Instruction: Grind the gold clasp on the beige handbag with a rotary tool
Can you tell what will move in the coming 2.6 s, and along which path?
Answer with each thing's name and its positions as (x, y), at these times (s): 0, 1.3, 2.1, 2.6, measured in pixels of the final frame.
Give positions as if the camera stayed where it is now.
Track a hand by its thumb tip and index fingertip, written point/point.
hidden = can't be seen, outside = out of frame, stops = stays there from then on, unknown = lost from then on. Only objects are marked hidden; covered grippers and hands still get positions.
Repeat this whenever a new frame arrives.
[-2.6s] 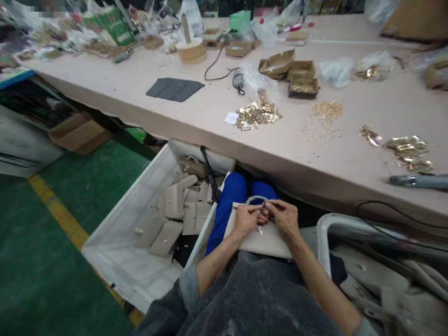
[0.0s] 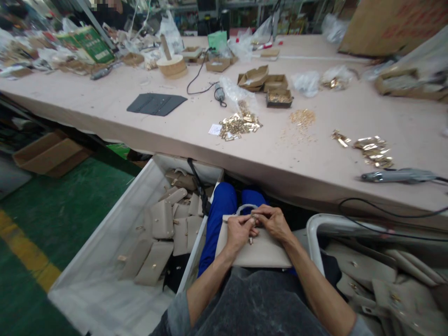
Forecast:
beige handbag with gold clasp: (255, 245) (252, 243) (253, 239) (254, 236)
gray corded rotary tool: (398, 175) (413, 173) (354, 148) (348, 146)
right hand: (254, 215)/(251, 214) (399, 162)/(412, 165) (350, 137)/(357, 145) (345, 135)/(353, 144)

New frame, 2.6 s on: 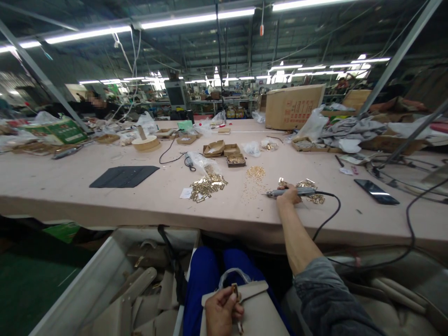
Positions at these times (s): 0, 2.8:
beige handbag with gold clasp: (242, 318) outside
gray corded rotary tool: (291, 192) (271, 261)
right hand: (287, 184)/(294, 190) (265, 247)/(268, 250)

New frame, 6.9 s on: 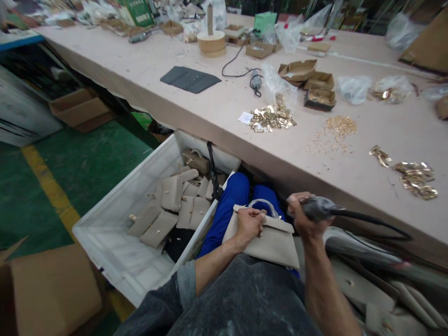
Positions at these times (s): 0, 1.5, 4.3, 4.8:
gray corded rotary tool: (313, 208) (329, 212) hidden (290, 193)
right hand: (288, 196)/(294, 203) (318, 199)/(321, 205) unknown

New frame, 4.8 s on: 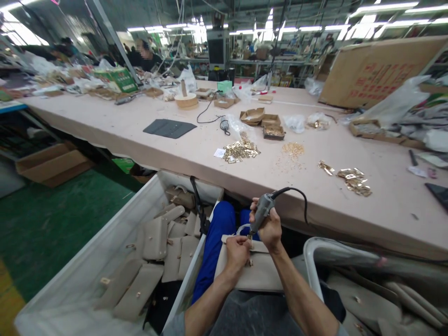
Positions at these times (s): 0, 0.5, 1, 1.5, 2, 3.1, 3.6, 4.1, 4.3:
beige handbag with gold clasp: hidden hidden (250, 269) (250, 269) (256, 267) (261, 258) (255, 255) (255, 249) (255, 250)
gray corded rotary tool: (261, 213) (264, 215) (263, 218) (261, 221) (305, 219) (360, 193) (348, 182) (340, 175) (338, 175)
right hand: (274, 208)/(257, 203) (263, 216)/(256, 210) (248, 222)/(252, 214) (244, 224)/(249, 218) (288, 214)/(288, 212) (360, 183)/(358, 184) unknown

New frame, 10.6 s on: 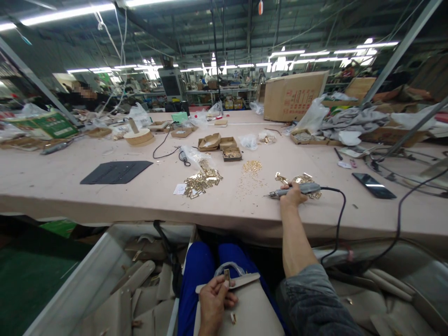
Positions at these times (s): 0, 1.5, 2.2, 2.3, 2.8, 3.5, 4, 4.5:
beige handbag with gold clasp: (235, 312) (236, 313) (235, 314) (235, 316) (233, 319) (233, 324) stops
gray corded rotary tool: (296, 190) (296, 190) (303, 199) (306, 207) (292, 233) (242, 269) (238, 272) (229, 280)
right hand: (292, 181)/(297, 187) (291, 183)/(300, 189) (300, 189)/(304, 195) (302, 196)/(306, 200) (282, 223)/(286, 228) (226, 261)/(231, 265) (222, 265)/(226, 270) (211, 279)/(218, 279)

